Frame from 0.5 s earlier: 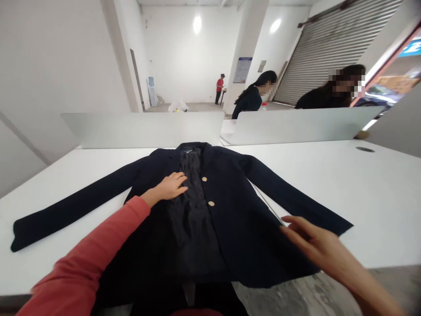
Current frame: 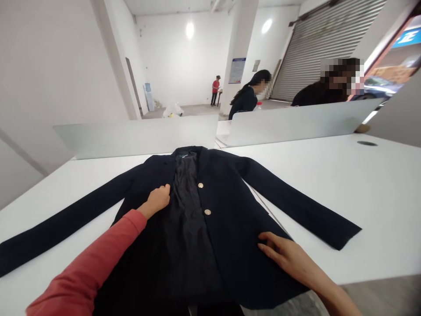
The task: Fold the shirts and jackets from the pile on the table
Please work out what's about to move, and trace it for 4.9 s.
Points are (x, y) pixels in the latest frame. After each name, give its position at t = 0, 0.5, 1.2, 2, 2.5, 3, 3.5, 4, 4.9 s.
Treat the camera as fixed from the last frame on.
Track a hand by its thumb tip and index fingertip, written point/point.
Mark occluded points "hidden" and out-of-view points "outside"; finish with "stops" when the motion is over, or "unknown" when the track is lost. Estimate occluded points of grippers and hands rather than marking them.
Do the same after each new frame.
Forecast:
left hand: (169, 196)/(170, 192) (189, 152)/(189, 148) (97, 281)/(116, 249) (99, 294)/(103, 271) (88, 302)/(99, 275) (113, 278)/(122, 257) (131, 185)/(133, 179) (151, 180)/(155, 174) outside/(209, 295)
right hand: (261, 242)/(257, 241) (263, 240)/(259, 240) (241, 254)/(235, 249) (150, 294)/(157, 250) (167, 265)/(159, 263) (237, 267)/(230, 258) (191, 177)/(193, 176) (189, 170)/(188, 170) (237, 295)/(225, 257)

